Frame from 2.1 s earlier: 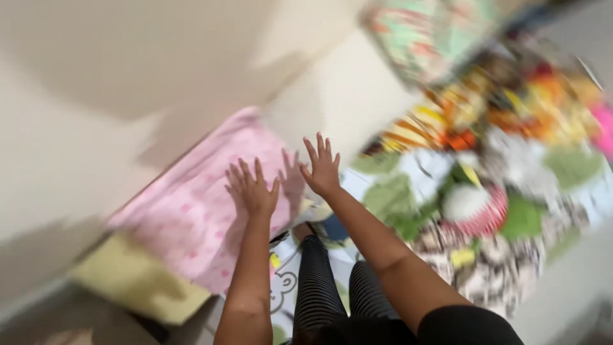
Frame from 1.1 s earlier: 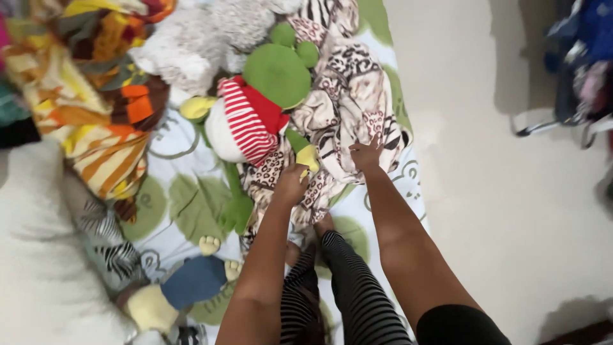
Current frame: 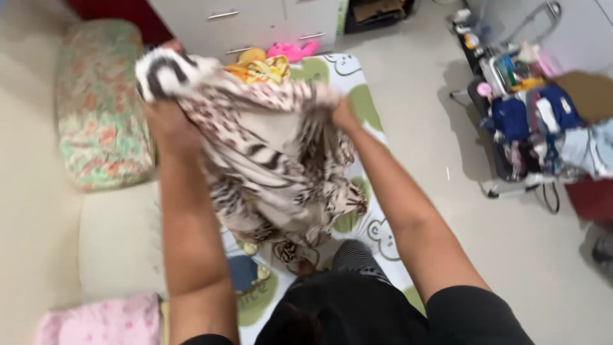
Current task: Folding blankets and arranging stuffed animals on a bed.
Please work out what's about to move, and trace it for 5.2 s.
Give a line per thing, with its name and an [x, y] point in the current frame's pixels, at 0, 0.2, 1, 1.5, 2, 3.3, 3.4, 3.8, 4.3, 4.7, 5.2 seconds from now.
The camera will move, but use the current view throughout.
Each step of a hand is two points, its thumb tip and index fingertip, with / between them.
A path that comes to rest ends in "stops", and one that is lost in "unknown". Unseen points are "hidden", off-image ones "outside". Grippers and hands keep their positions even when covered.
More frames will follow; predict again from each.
animal-print blanket: [273, 153] [266, 174] [219, 220] [247, 237] [231, 245] [238, 218] [234, 226] [213, 217] [219, 226] [221, 235] [222, 251]
left hand: [199, 78]/[211, 67] [166, 123]/[184, 119] [184, 180]/[175, 166] [231, 207]/[220, 193] [228, 209]/[192, 165] [198, 193]/[192, 189] [216, 182]/[191, 165] [96, 151]/[81, 144] [152, 180]/[143, 168] [192, 189]/[172, 167] [198, 191]/[186, 175]
right hand: [327, 101]/[320, 97] [302, 58]/[299, 37] [270, 162]/[262, 149] [256, 141]/[257, 150] [208, 182]/[212, 177] [247, 122]/[243, 118] [235, 142]/[228, 141] [256, 170]/[252, 165] [255, 173]/[252, 165] [233, 145]/[234, 141] [212, 170]/[209, 165]

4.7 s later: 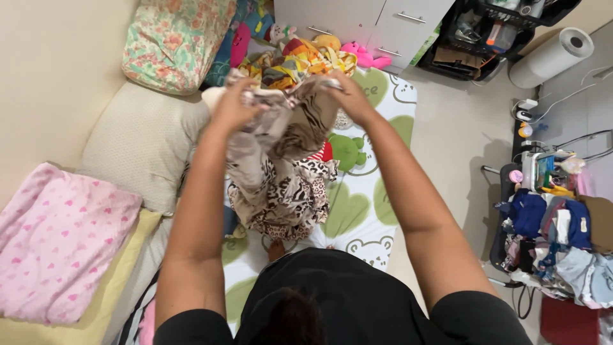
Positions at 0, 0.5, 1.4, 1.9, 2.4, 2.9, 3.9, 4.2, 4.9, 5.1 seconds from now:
animal-print blanket: [280, 158] [286, 166] [288, 162] [286, 160] [286, 162] [296, 153] [293, 171] [292, 166] [284, 155] [289, 162]
left hand: [266, 110]/[258, 84] [283, 109]/[282, 89] [272, 133]/[265, 124] [302, 95]/[293, 80] [282, 107]/[280, 101] [230, 157]/[226, 154] [294, 115]/[283, 77] [293, 109]/[297, 104] [252, 29]/[253, 30] [283, 60]/[286, 66]
right hand: [325, 90]/[326, 87] [299, 100]/[298, 95] [309, 86]/[306, 79] [298, 101]/[293, 97] [294, 111]/[294, 75] [366, 52]/[367, 59] [298, 102]/[285, 87] [294, 91]/[293, 81] [282, 144]/[282, 128] [300, 141]/[303, 136]

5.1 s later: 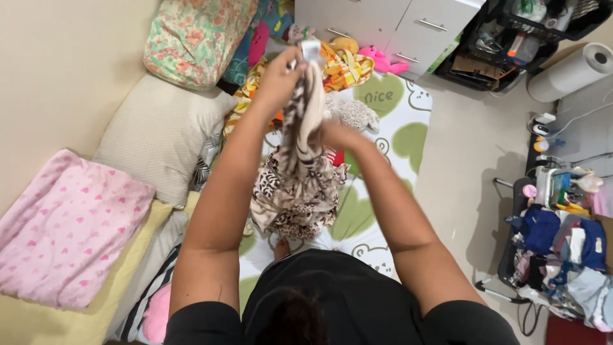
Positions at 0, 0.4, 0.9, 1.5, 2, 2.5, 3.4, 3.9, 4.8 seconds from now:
animal-print blanket: [299, 163] [303, 163] [303, 168] [302, 169] [302, 164] [310, 173] [294, 174] [287, 168] [342, 103]
left hand: [300, 62]/[303, 68] [312, 88]/[308, 85] [305, 99]/[302, 96] [311, 112]/[318, 100] [312, 72]/[305, 65] [335, 73]/[325, 67] [297, 102]/[298, 90] [266, 82]/[264, 73] [138, 2]/outside
right hand: [311, 143]/[314, 138] [319, 98]/[321, 88] [333, 107]/[341, 107] [325, 110]/[327, 110] [328, 131]/[335, 124] [320, 124]/[333, 120] [313, 150]/[314, 143] [294, 159]/[293, 146] [431, 39]/[443, 20]

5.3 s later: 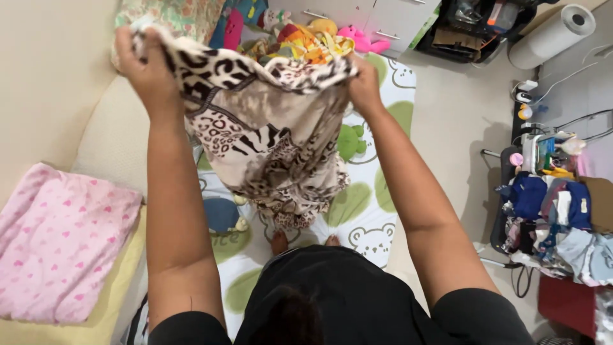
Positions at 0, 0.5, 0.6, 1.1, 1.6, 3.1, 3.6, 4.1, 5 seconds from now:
animal-print blanket: [273, 134] [292, 159] [286, 153] [272, 133] [277, 140] [292, 67] [258, 115] [297, 147] [291, 136]
left hand: [152, 34]/[146, 31] [278, 105]/[279, 96] [255, 102]/[252, 96] [228, 44]/[223, 43] [264, 64]/[263, 64] [82, 13]/[95, 15] [101, 38]/[106, 67] [279, 112]/[271, 85] [278, 63]/[264, 58]
right hand: [345, 72]/[336, 65] [301, 117]/[292, 93] [307, 133]/[293, 113] [291, 151]/[295, 149] [272, 131]/[282, 114] outside [362, 62]/[359, 52] [281, 97]/[273, 94] [302, 138]/[295, 129]

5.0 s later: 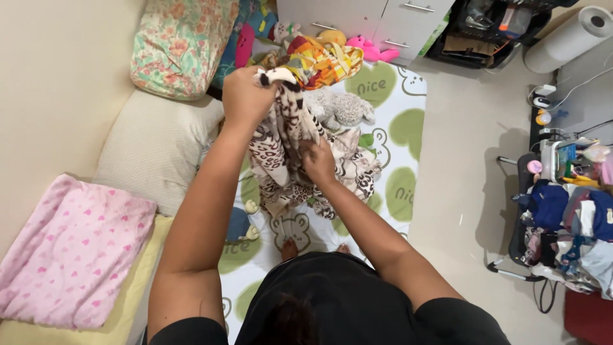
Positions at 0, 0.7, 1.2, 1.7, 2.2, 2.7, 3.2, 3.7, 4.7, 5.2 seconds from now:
animal-print blanket: [295, 149] [285, 147] [285, 147] [280, 131] [286, 147] [281, 160] [302, 160] [302, 164] [282, 157] [285, 110]
left hand: [281, 79]/[268, 75] [255, 72]/[242, 78] [268, 71]/[254, 79] [184, 69]/[178, 76] [196, 108]/[188, 95] [225, 119]/[215, 104] [277, 94]/[265, 82] [295, 85]/[279, 82] [278, 72]/[260, 76] [148, 24]/[146, 30]
right hand: [307, 150]/[300, 141] [299, 154]/[295, 151] [301, 158]/[298, 148] [381, 85]/[374, 72] [393, 64]/[391, 60] [322, 94]/[314, 90] [342, 120]/[338, 121] [309, 134]/[316, 120] [279, 171]/[274, 161] [412, 3]/[415, 5]

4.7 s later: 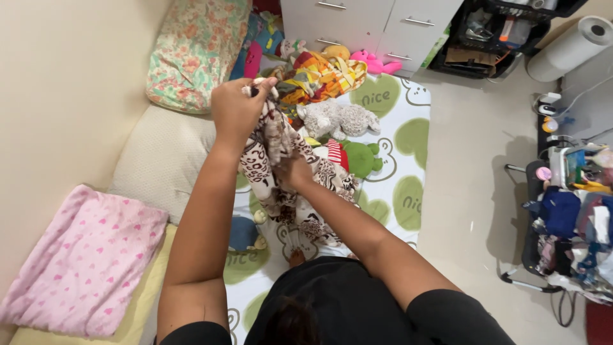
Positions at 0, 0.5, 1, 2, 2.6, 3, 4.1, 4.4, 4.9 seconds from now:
animal-print blanket: [283, 163] [281, 115] [292, 139] [282, 168] [273, 164] [262, 160] [255, 165] [259, 170] [259, 169]
left hand: [274, 80]/[258, 85] [152, 40]/[151, 46] [203, 86]/[188, 88] [266, 104]/[259, 100] [257, 90]/[253, 91] [219, 75]/[215, 72] [215, 99]/[210, 98] [225, 110]/[221, 104] [227, 117]/[220, 108]
right hand: [281, 178]/[276, 168] [400, 11]/[403, 12] [387, 47]/[386, 45] [310, 150]/[291, 152] [281, 196]/[290, 185] [293, 186]/[292, 179] [283, 189]/[280, 178] [284, 189]/[281, 179] [287, 179]/[287, 174]

